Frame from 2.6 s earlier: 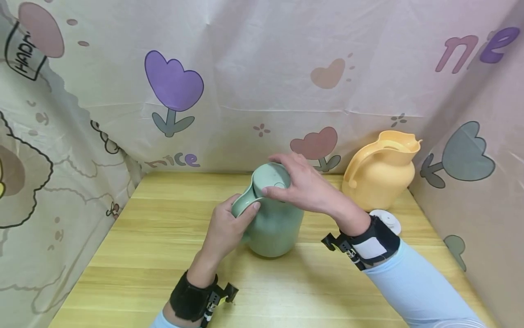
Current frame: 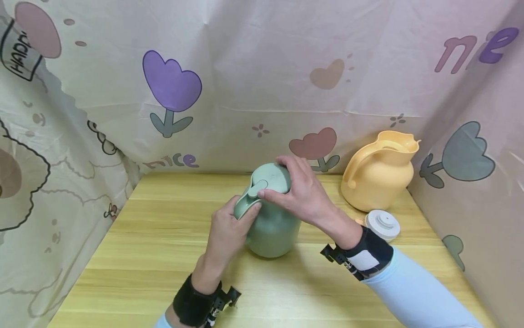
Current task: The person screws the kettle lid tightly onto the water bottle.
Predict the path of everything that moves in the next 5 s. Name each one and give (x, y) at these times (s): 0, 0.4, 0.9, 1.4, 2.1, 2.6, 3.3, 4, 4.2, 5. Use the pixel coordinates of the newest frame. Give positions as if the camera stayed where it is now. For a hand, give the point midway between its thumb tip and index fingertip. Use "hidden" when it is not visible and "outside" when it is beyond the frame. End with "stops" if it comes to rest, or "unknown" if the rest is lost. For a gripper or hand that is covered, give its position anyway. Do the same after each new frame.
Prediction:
green kettle: (271, 224) (274, 223) (244, 206) (175, 190) (154, 184) (150, 184) (155, 179) stops
green kettle lid: (270, 179) (271, 177) (235, 167) (153, 156) (126, 151) (123, 150) (129, 149) stops
yellow kettle: (379, 172) (379, 172) (379, 172) (379, 172) (379, 172) (379, 172) (386, 169) (379, 168) (369, 167) (307, 180)
left hand: (261, 206) (262, 208) (222, 197) (142, 184) (113, 174) (107, 174) (93, 185) (155, 182) (170, 181) (262, 193)
right hand: (272, 178) (273, 178) (298, 172) (302, 189) (323, 200) (356, 184) (357, 168) (353, 171) (348, 175) (292, 209)

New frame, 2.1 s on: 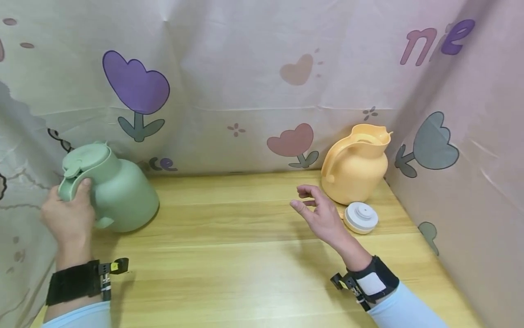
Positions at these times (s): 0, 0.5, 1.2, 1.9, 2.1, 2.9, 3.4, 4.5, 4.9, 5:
yellow kettle: (356, 166) (356, 166) (359, 162) (352, 162) (343, 161) (281, 178) (257, 187) (248, 191) stops
yellow and white kettle lid: (360, 218) (360, 218) (360, 218) (360, 218) (360, 218) (360, 218) (360, 218) (360, 218) (351, 209) (351, 209)
left hand: (76, 183) (69, 184) (51, 197) (120, 189) (136, 187) (237, 194) (258, 204) (254, 216) stops
right hand: (300, 197) (332, 179) (332, 163) (329, 166) (325, 170) (269, 208) (252, 225) (331, 204) (354, 205) (355, 206)

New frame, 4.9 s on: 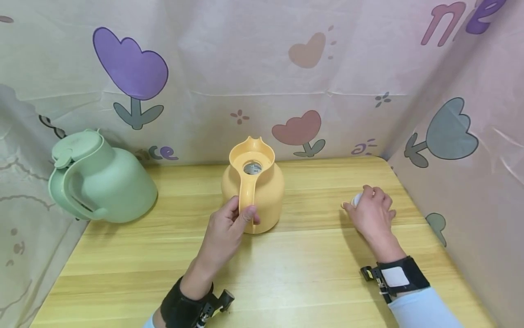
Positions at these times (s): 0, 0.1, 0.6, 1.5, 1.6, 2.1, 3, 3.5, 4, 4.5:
yellow kettle: (253, 187) (253, 187) (253, 187) (252, 189) (251, 189) (251, 192) (251, 196) stops
yellow and white kettle lid: (363, 203) (362, 203) (324, 198) (312, 200) (311, 199) (308, 169) (253, 137) (245, 160) (241, 164) (239, 165)
right hand: (363, 197) (363, 198) (326, 196) (319, 204) (319, 202) (313, 167) (260, 129) (244, 153) (241, 162) (239, 163)

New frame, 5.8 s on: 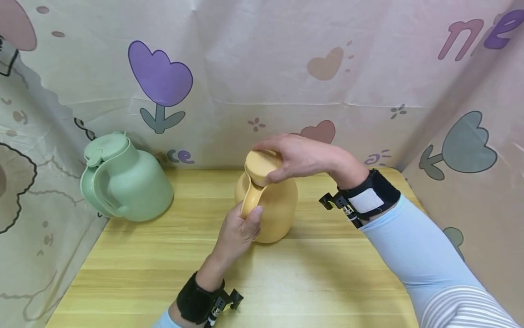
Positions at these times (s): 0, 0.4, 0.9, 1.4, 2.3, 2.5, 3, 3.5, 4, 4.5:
right hand: (262, 165) (264, 165) (261, 164) (263, 166) (266, 159) (267, 160) (275, 157) (282, 158) (272, 160) (277, 162)

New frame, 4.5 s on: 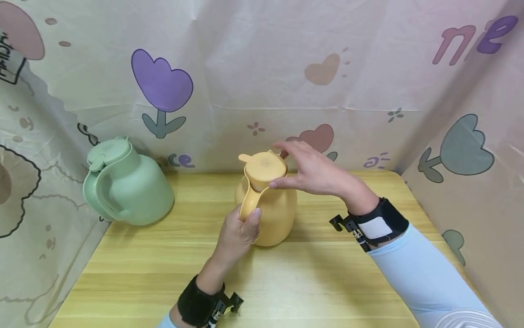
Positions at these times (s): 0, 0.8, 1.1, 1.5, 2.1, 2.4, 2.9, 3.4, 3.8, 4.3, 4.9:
right hand: (275, 165) (275, 167) (275, 165) (274, 168) (275, 157) (268, 161) (267, 163) (264, 168) stops

